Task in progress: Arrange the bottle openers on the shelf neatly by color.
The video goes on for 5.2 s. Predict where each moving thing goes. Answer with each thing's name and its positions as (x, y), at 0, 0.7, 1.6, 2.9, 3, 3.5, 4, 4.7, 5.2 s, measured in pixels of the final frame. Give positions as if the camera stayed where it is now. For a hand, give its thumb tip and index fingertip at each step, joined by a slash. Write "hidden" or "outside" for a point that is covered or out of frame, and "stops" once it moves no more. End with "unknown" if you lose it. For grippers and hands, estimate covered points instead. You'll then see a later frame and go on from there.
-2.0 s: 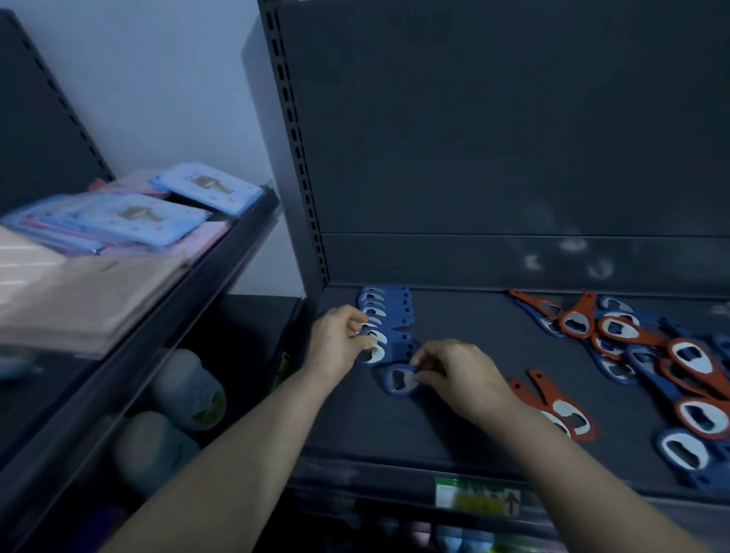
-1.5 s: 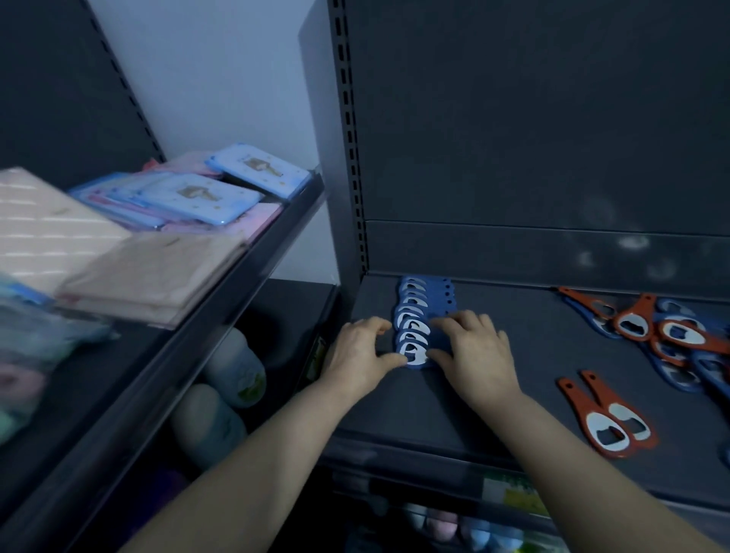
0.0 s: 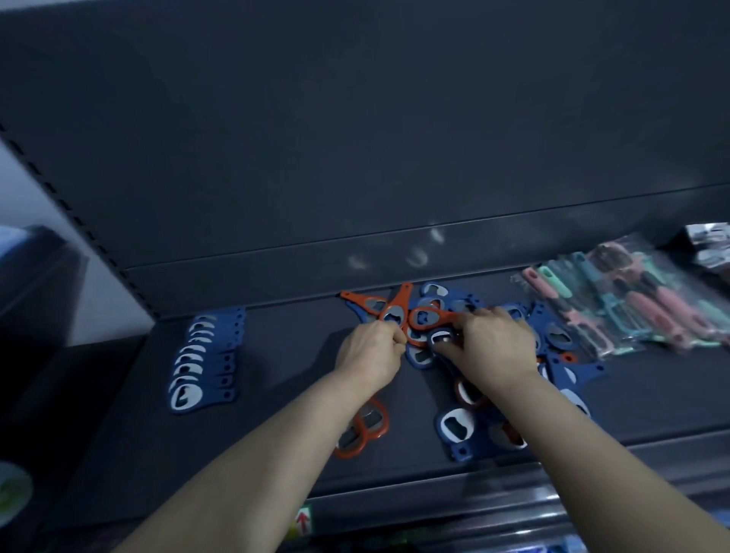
blue bottle opener: hidden (385, 345) (193, 413) hidden hidden (195, 409) stops
blue bottle opener: hidden (431, 326) (224, 403) (179, 425) (191, 424) stops
blue bottle opener: (465, 424) (465, 424) (465, 424) (465, 424) (465, 424) (458, 421) (456, 393) (422, 381) (365, 364)
blue bottle opener: hidden hidden hidden hidden hidden hidden (495, 432) (483, 434) (433, 396)
left hand: (400, 341)/(404, 341) (395, 357)/(362, 341) (182, 413)/(177, 400) (174, 419)/(174, 398) (194, 403)/(195, 382) (384, 414)/(378, 376) (460, 409)/(427, 375) (413, 373)/(407, 368) (360, 357)/(347, 359)
right hand: (433, 338)/(457, 328) (433, 330)/(439, 325) (235, 410)/(237, 391) (198, 422)/(201, 396) (224, 416)/(228, 392) (459, 418)/(460, 405) (505, 393)/(493, 365) (499, 439)/(482, 394) (443, 366)/(443, 360)

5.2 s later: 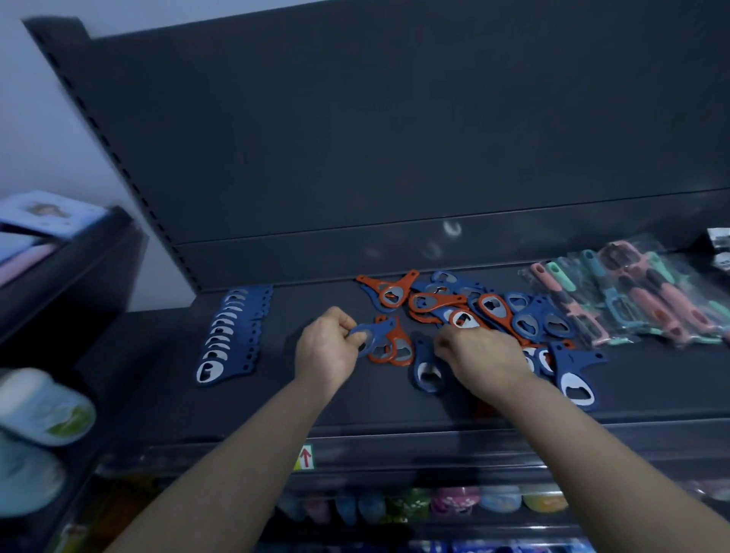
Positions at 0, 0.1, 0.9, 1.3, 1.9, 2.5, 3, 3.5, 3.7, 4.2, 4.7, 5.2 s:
blue bottle opener: (368, 335) (364, 338) (324, 349) (239, 378) (215, 380) (214, 380) (214, 380) (214, 380) (214, 380) (214, 380) (214, 380) hidden
blue bottle opener: (428, 368) (428, 373) (392, 376) (298, 391) (222, 398) (213, 388) (209, 391) (209, 391) (209, 391) (209, 391) (209, 391) hidden
blue bottle opener: hidden hidden hidden (504, 363) (504, 363) (504, 363) (504, 363) (504, 363) (513, 364) (510, 342) (317, 344) (207, 400)
blue bottle opener: hidden hidden hidden hidden hidden hidden hidden hidden hidden (544, 352) (365, 351) (232, 381)
left hand: (363, 327)/(352, 329) (356, 330)/(346, 331) (313, 347)/(306, 343) (227, 375)/(220, 369) (206, 374)/(191, 361) (170, 372)/(169, 364) (301, 344)/(304, 334) (434, 334)/(430, 316) (503, 356)/(500, 352) (515, 341)/(504, 330) (316, 336)/(304, 337) (195, 403)/(177, 398)
right hand: (436, 340)/(438, 336) (430, 355)/(412, 340) (395, 385)/(397, 357) (296, 399)/(300, 380) (209, 402)/(218, 381) (197, 384)/(203, 365) (342, 370)/(347, 357) (574, 359)/(564, 341) (590, 383)/(549, 351) (553, 367)/(561, 350) (375, 362)/(378, 343) (246, 393)/(248, 370)

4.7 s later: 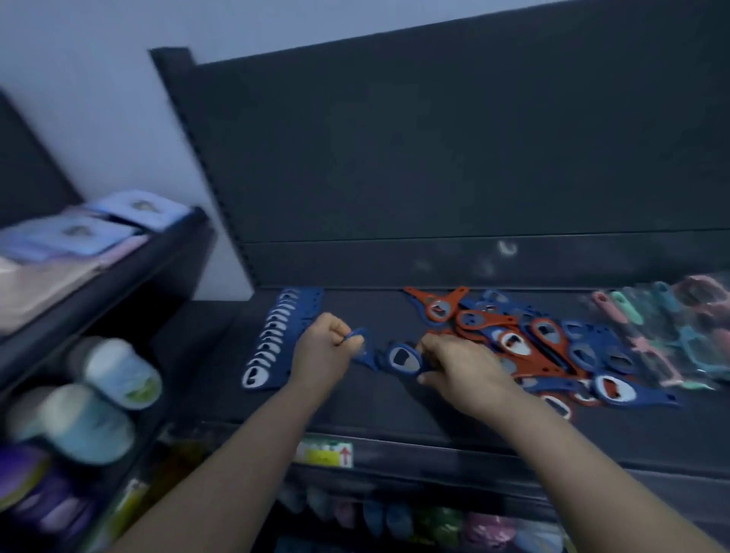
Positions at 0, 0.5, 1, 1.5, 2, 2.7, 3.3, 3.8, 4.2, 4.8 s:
blue bottle opener: (360, 348) (255, 388) (254, 384) (254, 384) hidden hidden hidden hidden hidden hidden
blue bottle opener: (407, 360) (284, 373) (251, 392) (241, 397) (245, 397) stops
red bottle opener: (423, 298) (423, 298) (423, 298) (423, 298) (423, 298) (423, 298) (443, 295) (474, 311) stops
red bottle opener: (444, 307) (444, 307) (444, 307) (444, 307) (444, 307) (444, 307) (464, 312) hidden hidden hidden
red bottle opener: (430, 353) (430, 353) (430, 353) (430, 353) (430, 353) (430, 353) (454, 367) (467, 387) (461, 376) (461, 376)
left hand: (360, 340)/(350, 340) (245, 389)/(230, 382) (221, 368)/(218, 359) (208, 366)/(215, 355) (322, 348)/(328, 335) (439, 318)/(426, 299) (463, 316)/(448, 301) (489, 329)/(485, 344) (443, 324)/(434, 315) (436, 329)/(422, 307)
right hand: (416, 372)/(420, 354) (291, 386)/(295, 365) (256, 398)/(255, 371) (239, 401)/(238, 375) (374, 378)/(373, 361) (553, 370)/(532, 352) (506, 330)/(498, 305) (537, 332)/(536, 335) (515, 320)/(498, 309) (524, 318)/(509, 307)

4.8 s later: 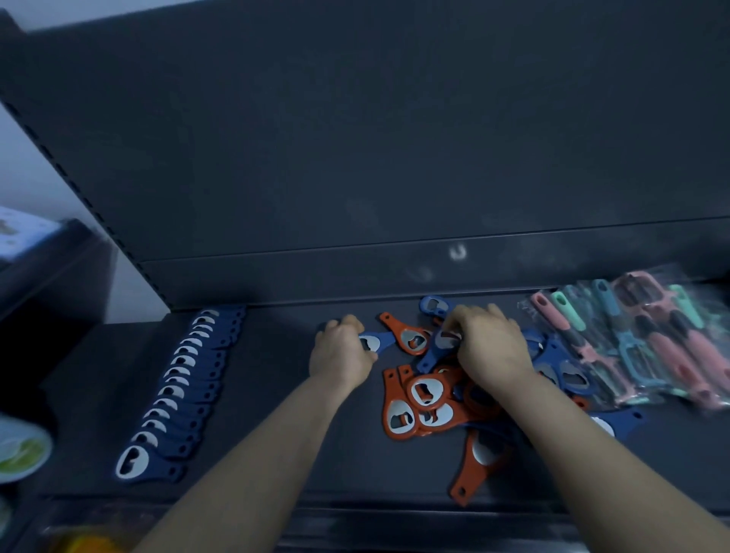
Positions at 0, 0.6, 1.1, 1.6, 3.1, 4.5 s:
blue bottle opener: (374, 342) (336, 339) (304, 316) hidden (295, 313) (295, 313)
blue bottle opener: (440, 348) (407, 342) (330, 335) (290, 322) stops
blue bottle opener: (438, 307) (438, 307) (438, 307) (438, 307) (440, 308) (291, 336)
blue bottle opener: hidden hidden hidden hidden (478, 320) (324, 343)
left hand: (373, 349)/(358, 325) (326, 344)/(317, 323) (281, 318)/(278, 294) (237, 317)/(245, 301) (418, 301)/(424, 294) (276, 340)/(271, 331)
right hand: (466, 335)/(449, 322) (424, 350)/(420, 335) (341, 335)/(339, 322) (295, 319)/(295, 308) (478, 316)/(478, 304) (328, 346)/(320, 321)

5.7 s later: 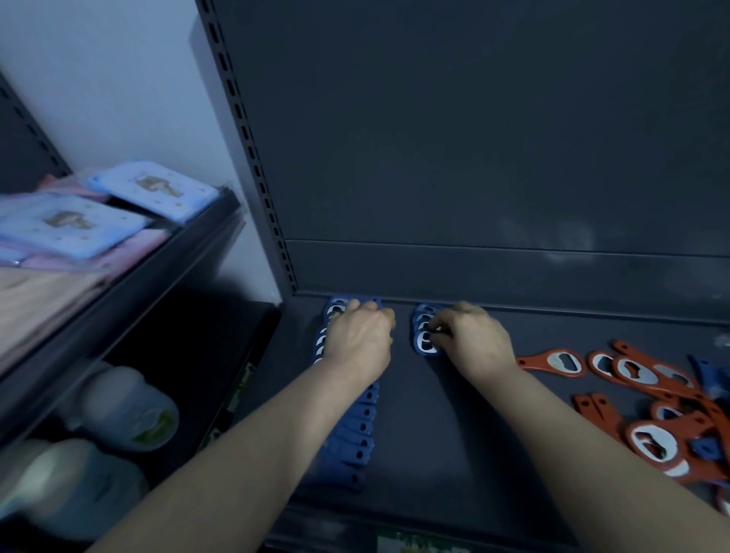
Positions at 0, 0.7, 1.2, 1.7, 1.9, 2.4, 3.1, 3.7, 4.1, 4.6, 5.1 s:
blue bottle opener: hidden hidden hidden hidden hidden hidden outside (642, 338) (447, 363) (435, 354) (432, 351)
blue bottle opener: hidden hidden hidden hidden hidden outside outside outside (541, 367) (471, 368) (433, 364)
left hand: (388, 327)/(389, 314) (615, 356)/(616, 344) outside outside outside/(723, 371) (715, 371)/(713, 365) outside (642, 340)/(657, 331) (434, 366)/(423, 365) (418, 347)/(401, 340) (351, 339)/(357, 328)
right hand: (435, 332)/(432, 321) outside/(724, 384) outside outside outside outside outside outside (547, 367)/(550, 347) (476, 365)/(479, 346) (437, 356)/(433, 339)

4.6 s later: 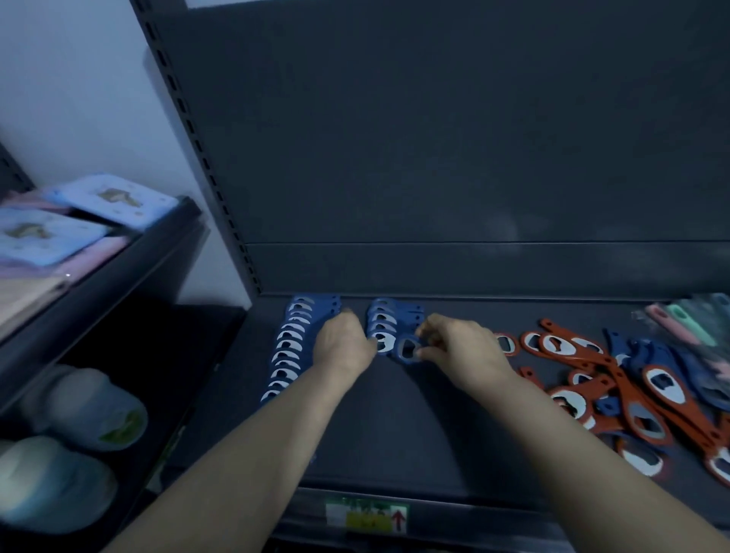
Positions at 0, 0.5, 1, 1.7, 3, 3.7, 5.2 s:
blue bottle opener: (412, 350) (383, 350) (388, 351) (395, 351) (395, 351) (395, 351) hidden
blue bottle opener: hidden hidden hidden hidden (656, 368) (632, 361) (393, 366)
blue bottle opener: hidden hidden hidden hidden (714, 382) (686, 367) (447, 369)
bagged pink peeler: hidden hidden hidden (711, 336) (724, 324) outside outside
left hand: (369, 335)/(354, 331) (305, 331)/(312, 321) (397, 325)/(402, 313) (621, 345)/(621, 341) (658, 351)/(617, 340) (593, 341)/(607, 344) (373, 357)/(381, 354)
right hand: (416, 347)/(420, 330) (385, 342)/(383, 328) (455, 345)/(452, 335) (729, 392)/(673, 361) (714, 371)/(675, 345) (689, 364)/(667, 349) (457, 369)/(457, 358)

